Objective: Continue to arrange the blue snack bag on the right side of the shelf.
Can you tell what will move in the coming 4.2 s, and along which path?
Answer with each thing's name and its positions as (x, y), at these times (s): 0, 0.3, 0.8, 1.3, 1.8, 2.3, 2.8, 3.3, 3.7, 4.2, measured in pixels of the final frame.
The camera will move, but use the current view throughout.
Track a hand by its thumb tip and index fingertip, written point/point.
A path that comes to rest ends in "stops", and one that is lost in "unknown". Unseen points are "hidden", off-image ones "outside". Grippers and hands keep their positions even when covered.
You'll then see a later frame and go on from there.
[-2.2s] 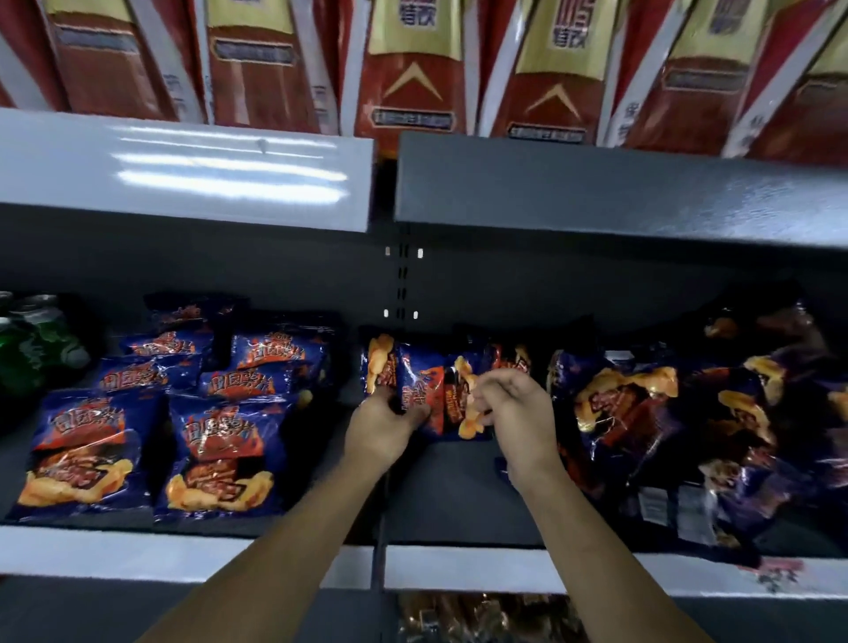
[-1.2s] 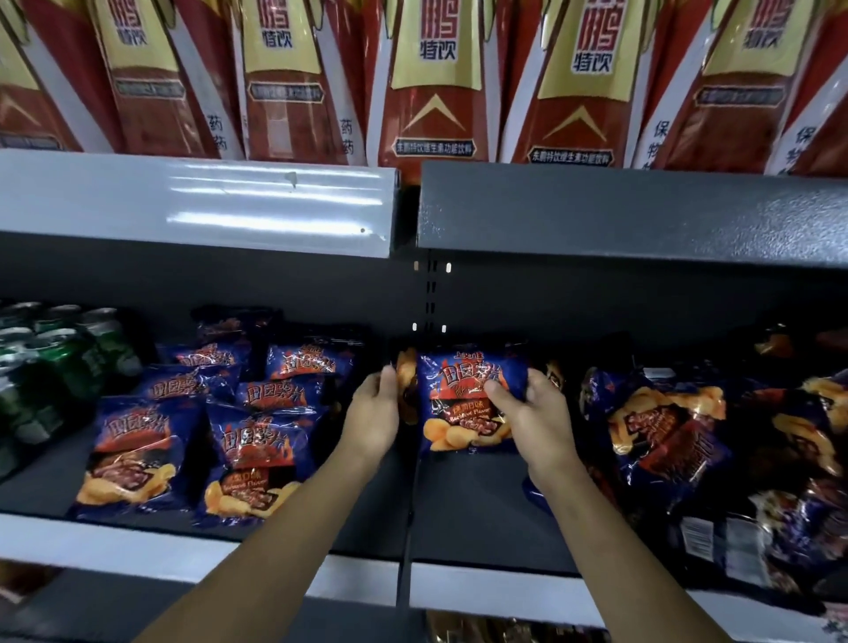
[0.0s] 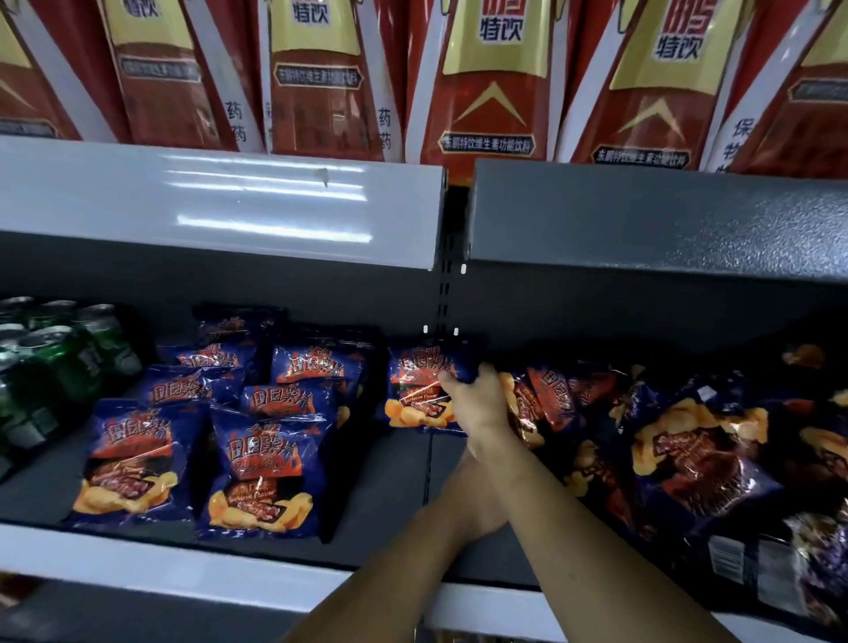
blue snack bag: (543, 402) (542, 410) (542, 410) (533, 420) (525, 370) (491, 393) (438, 423) (403, 410) (403, 413) (406, 403)
left hand: (514, 477)/(501, 453) (489, 484)/(493, 469) (476, 467)/(476, 457) (528, 424)/(514, 442) (515, 399)/(496, 403) (442, 417)/(424, 398) (435, 458)/(401, 411) (406, 462)/(392, 421) (407, 468)/(391, 425) (482, 446)/(481, 440)
right hand: (443, 369)/(456, 366) (438, 373)/(462, 369) (458, 372)/(472, 373) (590, 364)/(582, 349) (624, 371)/(637, 356) (511, 385)/(510, 369) (462, 413)/(466, 401) (422, 412)/(425, 403) (420, 407)/(442, 400) (524, 381)/(519, 370)

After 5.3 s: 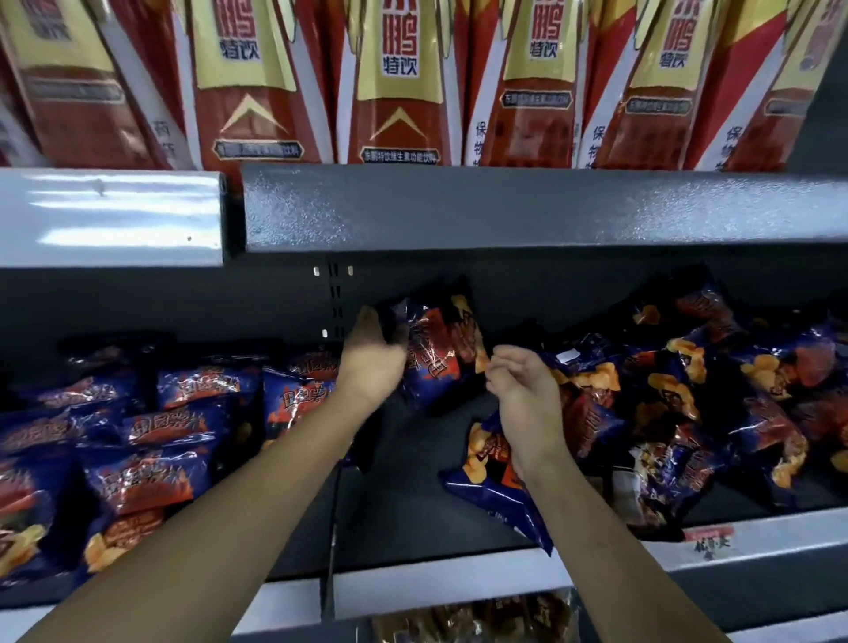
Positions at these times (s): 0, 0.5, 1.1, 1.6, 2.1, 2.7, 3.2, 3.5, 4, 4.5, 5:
blue snack bag: (439, 345) (358, 394) (334, 428) (314, 448) (308, 445) (304, 432) stops
blue snack bag: (587, 404) (587, 404) (587, 404) (587, 404) (587, 404) (587, 404) (565, 388) (498, 366) (377, 434) (312, 474) (299, 490)
left hand: (397, 326)/(387, 331) (351, 338)/(348, 301) (311, 449)/(311, 436) (311, 505)/(275, 450) (322, 500)/(285, 437) (517, 417)/(494, 405) (537, 379)/(523, 384) (492, 385)/(485, 385) (346, 503)/(310, 475) (293, 559)/(262, 501) (284, 575)/(257, 524)
right hand: (487, 364)/(487, 352) (403, 361)/(396, 360) (385, 419)/(379, 429) (343, 435)/(354, 457) (354, 428)/(369, 417) (555, 423)/(542, 405) (609, 436)/(601, 429) (526, 407)/(523, 398) (406, 438)/(400, 417) (325, 478)/(331, 462) (303, 493)/(328, 485)

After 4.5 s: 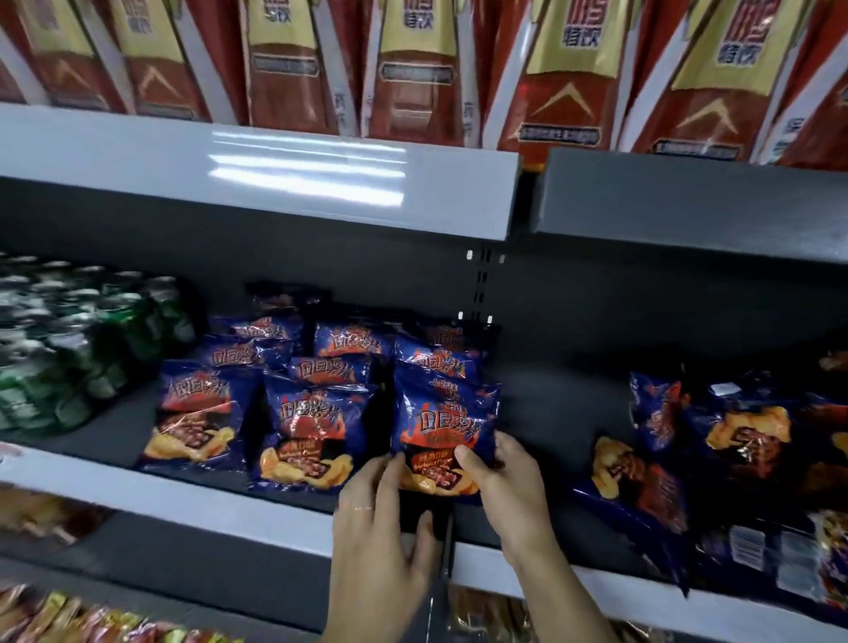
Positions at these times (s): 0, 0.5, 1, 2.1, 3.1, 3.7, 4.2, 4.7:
blue snack bag: (444, 444) (426, 455) stops
blue snack bag: (639, 493) (639, 493) (639, 493) (648, 409) (581, 381) (546, 370) (599, 366) (665, 356)
left hand: (430, 517)/(405, 456) (416, 528)/(393, 476) (449, 524)/(450, 493) (595, 425)/(577, 410) (551, 410)/(529, 407) (536, 427)/(504, 411) (542, 423)/(551, 418) (680, 405)/(647, 399)
right hand: (455, 451)/(461, 438) (435, 460)/(451, 458) (493, 449)/(493, 430) (703, 405)/(703, 388) (564, 386)/(568, 379) (539, 379)/(553, 373) (578, 374)/(588, 359) (735, 410)/(732, 395)

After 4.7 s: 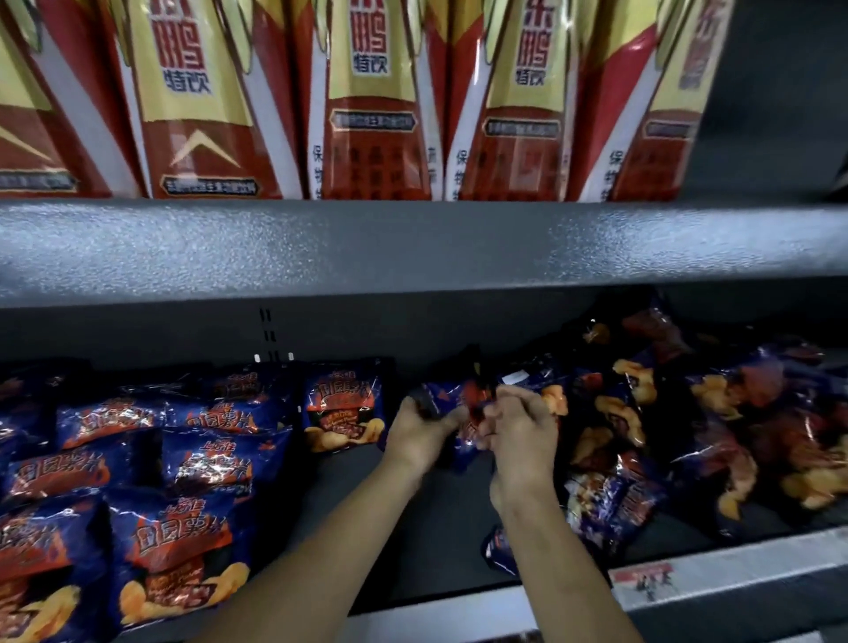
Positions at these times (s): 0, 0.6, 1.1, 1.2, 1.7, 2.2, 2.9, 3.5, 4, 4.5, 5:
blue snack bag: (454, 414) (401, 418) (380, 414) (367, 424) (341, 429) stops
blue snack bag: (549, 403) (549, 403) (549, 403) (549, 403) (549, 403) (549, 403) (542, 405) (535, 408) (446, 332) (419, 369) (366, 439)
left hand: (469, 407)/(445, 406) (390, 367)/(393, 346) (376, 439)/(331, 395) (375, 466)/(334, 422) (355, 472)/(313, 425) (364, 484)/(317, 428) (480, 434)/(465, 430) (506, 414)/(496, 421) (435, 355)/(412, 343) (403, 384)/(382, 389) (363, 452)/(362, 435)
right hand: (502, 403)/(496, 390) (424, 374)/(430, 350) (423, 396)/(424, 387) (412, 402)/(407, 400) (361, 427)/(385, 412) (376, 416)/(401, 403) (503, 365)/(499, 368) (631, 397)/(618, 391) (501, 366)/(514, 355) (441, 386)/(437, 375) (405, 403)/(396, 398)

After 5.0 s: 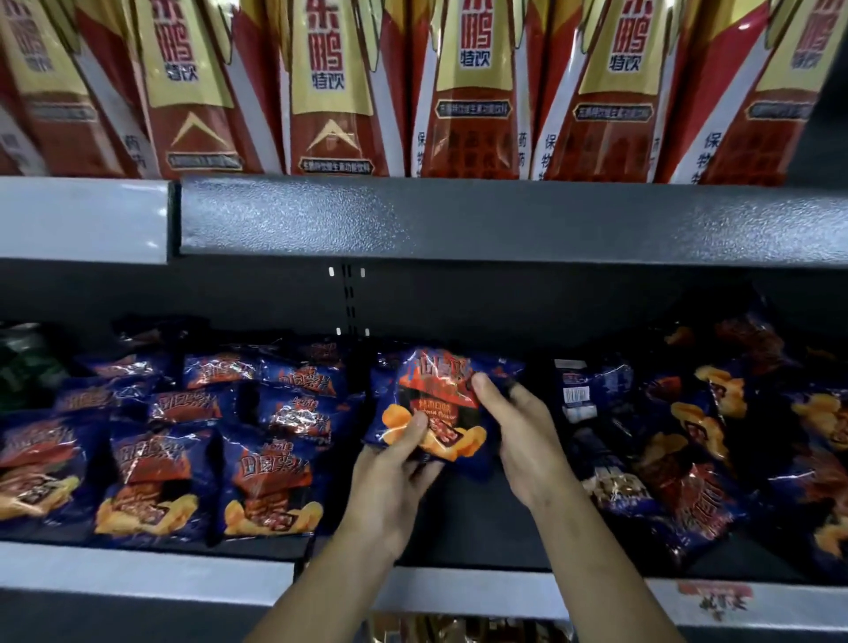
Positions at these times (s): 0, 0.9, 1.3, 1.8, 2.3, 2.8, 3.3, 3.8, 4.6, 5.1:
blue snack bag: (436, 404) (402, 441) (404, 425) stops
blue snack bag: (610, 480) (610, 480) (610, 480) (596, 487) (572, 447) (526, 428) (478, 432) (418, 477) (382, 486) (382, 486)
left hand: (429, 421)/(428, 407) (398, 476)/(406, 479) (442, 475)/(441, 493) (624, 549)/(578, 455) (554, 470)/(569, 438) (503, 415)/(500, 402) (442, 425)/(437, 404) (373, 489)/(354, 461) (467, 469)/(461, 467) (595, 398)/(584, 399)
right hand: (472, 380)/(463, 377) (419, 410)/(438, 425) (484, 386)/(478, 383) (656, 408)/(650, 400) (620, 416)/(614, 387) (547, 390)/(542, 390) (510, 421)/(500, 405) (447, 470)/(440, 459) (523, 450)/(512, 453) (667, 423)/(652, 419)

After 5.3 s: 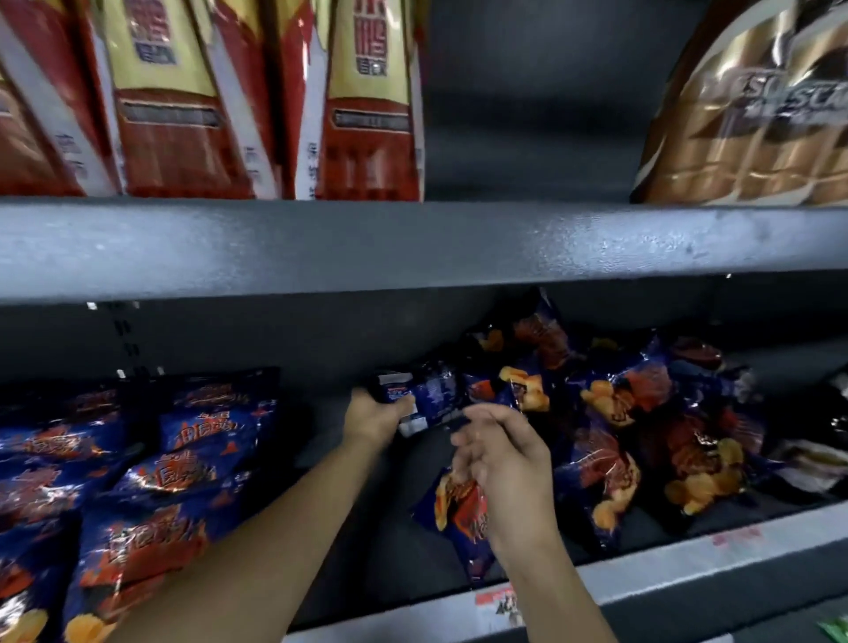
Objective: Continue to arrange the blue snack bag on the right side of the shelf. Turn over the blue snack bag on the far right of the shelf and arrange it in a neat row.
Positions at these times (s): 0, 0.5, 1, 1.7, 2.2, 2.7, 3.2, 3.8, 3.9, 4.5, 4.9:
blue snack bag: (419, 396) (374, 385) (363, 418) (327, 408) (344, 427) (347, 435) (346, 409) (320, 413) stops
blue snack bag: (461, 512) (461, 512) (461, 512) (461, 512) (461, 512) (461, 512) (461, 512) (461, 512) (461, 512) (480, 498) (381, 407)
left hand: (421, 399)/(394, 397) (350, 380)/(351, 369) (341, 442)/(331, 418) (336, 424)/(329, 395) (326, 428)/(322, 403) (352, 437)/(350, 425) (352, 463)/(356, 462) (325, 481)/(335, 475) (337, 477)/(348, 473) (481, 489)/(460, 458) (386, 410)/(380, 407)
right hand: (477, 418)/(463, 417) (446, 380)/(447, 366) (367, 407)/(380, 386) (376, 419)/(381, 396) (371, 431)/(387, 378) (386, 404)/(411, 368) (374, 417)/(375, 404) (346, 409)/(374, 391) (361, 392)/(379, 376) (483, 390)/(475, 378) (459, 387)/(472, 363)

